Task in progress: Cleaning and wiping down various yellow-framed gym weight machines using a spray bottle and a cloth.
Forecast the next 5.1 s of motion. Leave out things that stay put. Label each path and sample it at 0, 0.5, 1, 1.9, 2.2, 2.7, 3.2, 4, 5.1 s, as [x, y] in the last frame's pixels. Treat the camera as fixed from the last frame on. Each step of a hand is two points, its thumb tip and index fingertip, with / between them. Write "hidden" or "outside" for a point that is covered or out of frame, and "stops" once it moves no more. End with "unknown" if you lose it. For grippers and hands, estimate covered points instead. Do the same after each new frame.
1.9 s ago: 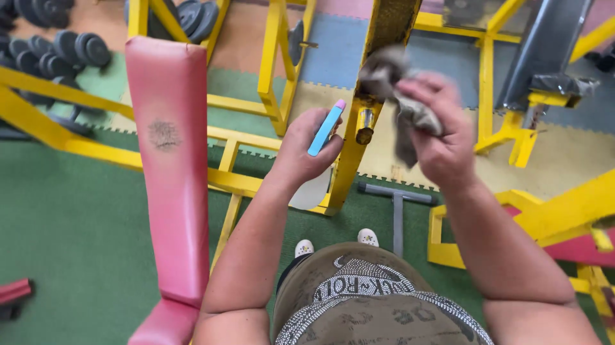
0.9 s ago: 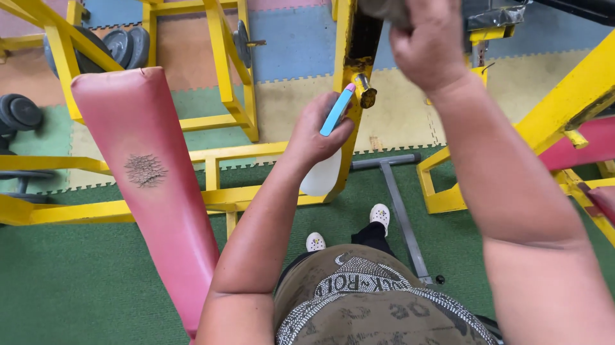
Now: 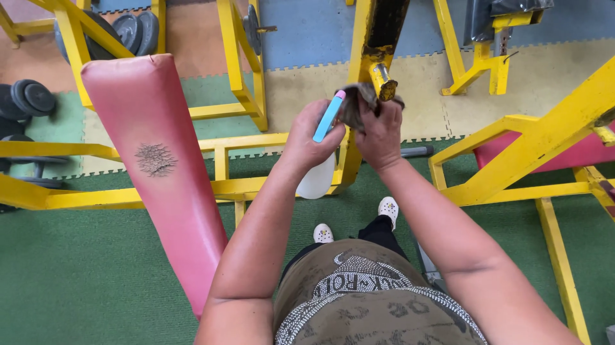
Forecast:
white spray bottle with blue trigger head: [321, 149] [334, 148] [342, 147] [301, 92] [287, 65] [277, 57] [280, 70] [266, 100] [321, 146]
grey cleaning cloth: [363, 103] [371, 99] [374, 144] [344, 77] outside [343, 57] outside [316, 105] [366, 90]
left hand: [339, 124]/[337, 114] [354, 124]/[350, 111] [355, 119]/[350, 110] [323, 70]/[324, 56] [310, 43]/[313, 34] [300, 33]/[302, 25] [298, 50]/[306, 38] [286, 86]/[289, 78] [339, 129]/[337, 118]
right hand: [361, 123]/[360, 92] [366, 115]/[364, 89] [394, 151]/[378, 140] [370, 83]/[358, 79] outside [323, 92]/[333, 78] outside [316, 129]/[311, 117] [366, 109]/[369, 85]

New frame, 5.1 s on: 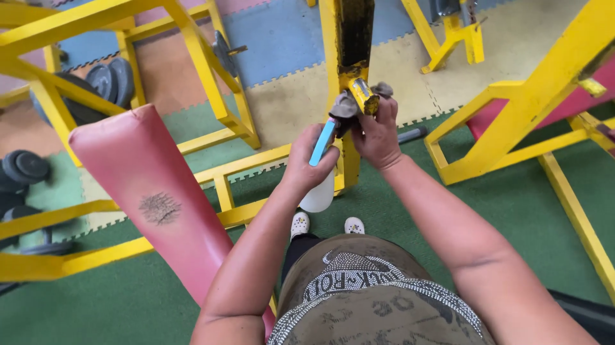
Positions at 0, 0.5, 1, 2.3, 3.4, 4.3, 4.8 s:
white spray bottle with blue trigger head: [320, 170] [332, 189] [343, 195] [305, 187] [174, 233] [120, 217] [99, 222]
grey cleaning cloth: [352, 105] [388, 137] [376, 119] [331, 123] [139, 137] [92, 114] [74, 143]
left hand: [333, 149]/[329, 139] [339, 168]/[336, 155] [349, 172]/[344, 159] [317, 169]/[313, 155] [166, 210]/[161, 209] [117, 197]/[113, 196] [93, 203]/[90, 201]
right hand: [355, 123]/[353, 101] [396, 138]/[392, 115] [394, 107]/[365, 96] [339, 122]/[349, 113] [146, 129]/[144, 133] [113, 125]/[100, 119] [98, 148]/[80, 144]

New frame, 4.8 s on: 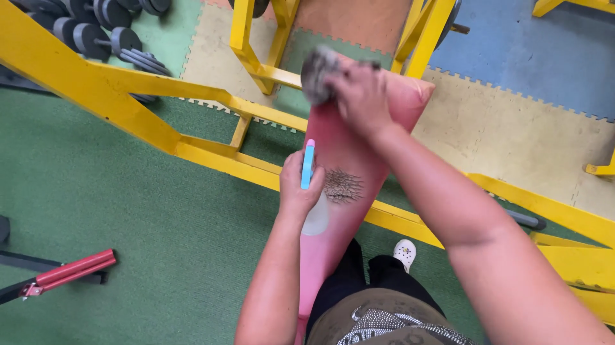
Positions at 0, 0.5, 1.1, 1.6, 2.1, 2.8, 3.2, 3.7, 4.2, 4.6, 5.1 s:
white spray bottle with blue trigger head: [311, 190] [326, 198] [369, 246] [383, 270] [372, 268] [395, 259] [394, 261] [452, 275] [482, 270] [518, 274] [488, 265]
grey cleaning cloth: [324, 73] [355, 153] [399, 151] [391, 227] [362, 206] [429, 226] [393, 212] [474, 253] [598, 246] outside [488, 260]
left hand: [318, 166]/[313, 158] [336, 173]/[330, 168] [378, 222]/[371, 213] [386, 250]/[380, 244] [376, 251]/[370, 245] [402, 247]/[397, 239] [401, 248]/[396, 241] [468, 270]/[462, 256] [501, 270]/[503, 257] [543, 278]/[544, 267] [512, 264]/[509, 256]
right hand: [341, 94]/[330, 79] [356, 178]/[346, 164] [391, 162]/[405, 150] [403, 239]/[401, 229] [357, 220]/[356, 209] [430, 241]/[431, 231] [401, 228]/[399, 215] [460, 265]/[476, 253] [574, 273]/[605, 251] outside [487, 265]/[488, 257]

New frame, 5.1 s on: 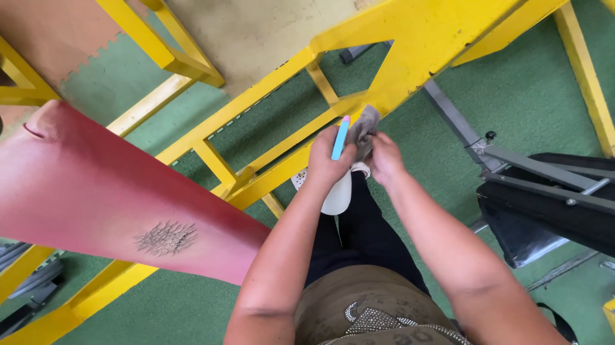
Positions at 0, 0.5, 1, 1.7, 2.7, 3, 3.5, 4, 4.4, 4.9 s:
white spray bottle with blue trigger head: [337, 168] [332, 165] [345, 154] [357, 166] [264, 291] [219, 312] [193, 307] [151, 312] [155, 315] [199, 315]
grey cleaning cloth: [364, 131] [370, 92] outside [517, 37] [149, 222] [86, 191] [48, 182] [17, 231] [112, 247] [4, 187]
left hand: [352, 145]/[347, 139] [345, 144]/[341, 135] [361, 130]/[356, 115] [381, 141]/[373, 126] [243, 274]/[233, 269] [200, 296]/[188, 288] [169, 289]/[161, 280] [125, 297]/[117, 294] [120, 303]/[113, 298] [166, 309]/[158, 305]
right hand: [366, 137]/[364, 128] [387, 94]/[383, 82] outside [487, 79]/[522, 49] [182, 221]/[150, 221] [134, 190]/[93, 188] [95, 183]/[49, 182] [50, 215]/[13, 222] [146, 263]/[135, 264] [52, 232]/[32, 214]

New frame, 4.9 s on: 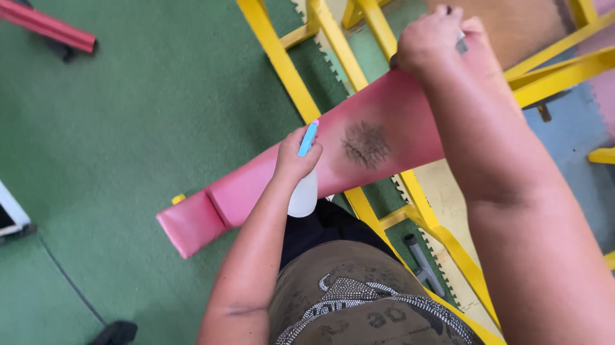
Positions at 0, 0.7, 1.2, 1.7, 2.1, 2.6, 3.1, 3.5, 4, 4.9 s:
white spray bottle with blue trigger head: [305, 170] [275, 208] [255, 216] [262, 215] [253, 219] [249, 201] [240, 211] [259, 223] [255, 252] [238, 252]
grey cleaning cloth: [457, 42] [333, 146] [282, 161] [367, 173] [276, 179] [294, 117] [232, 173] [281, 183] [249, 215] [215, 212]
left hand: [318, 143]/[315, 130] [284, 186]/[280, 180] [264, 199]/[261, 192] [275, 206]/[275, 199] [264, 207]/[265, 198] [259, 189]/[257, 182] [242, 197]/[237, 194] [262, 211]/[257, 207] [254, 236]/[249, 234] [236, 240]/[231, 237]
right hand: [400, 55]/[416, 40] [346, 159]/[343, 158] [286, 180]/[280, 171] [370, 191]/[365, 172] [272, 200]/[268, 187] [304, 130]/[299, 122] [245, 180]/[235, 176] [296, 190]/[283, 186] [263, 220]/[255, 219] [224, 218]/[218, 213]

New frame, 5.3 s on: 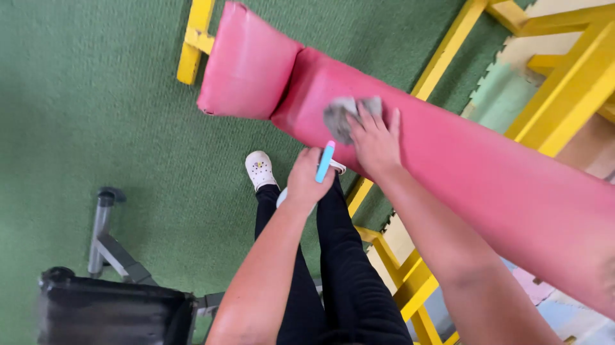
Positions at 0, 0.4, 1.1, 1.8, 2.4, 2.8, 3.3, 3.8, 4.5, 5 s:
white spray bottle with blue trigger head: [310, 178] [364, 218] [572, 253] outside outside outside outside outside outside outside
grey cleaning cloth: [348, 116] [613, 222] outside outside outside outside outside outside outside [562, 163]
left hand: [328, 164]/[322, 154] [391, 202]/[390, 187] [607, 257]/[614, 232] outside outside outside outside outside outside outside
right hand: [358, 132]/[353, 112] [570, 238]/[596, 223] outside [602, 289]/outside outside outside outside outside outside [569, 138]/[550, 144]

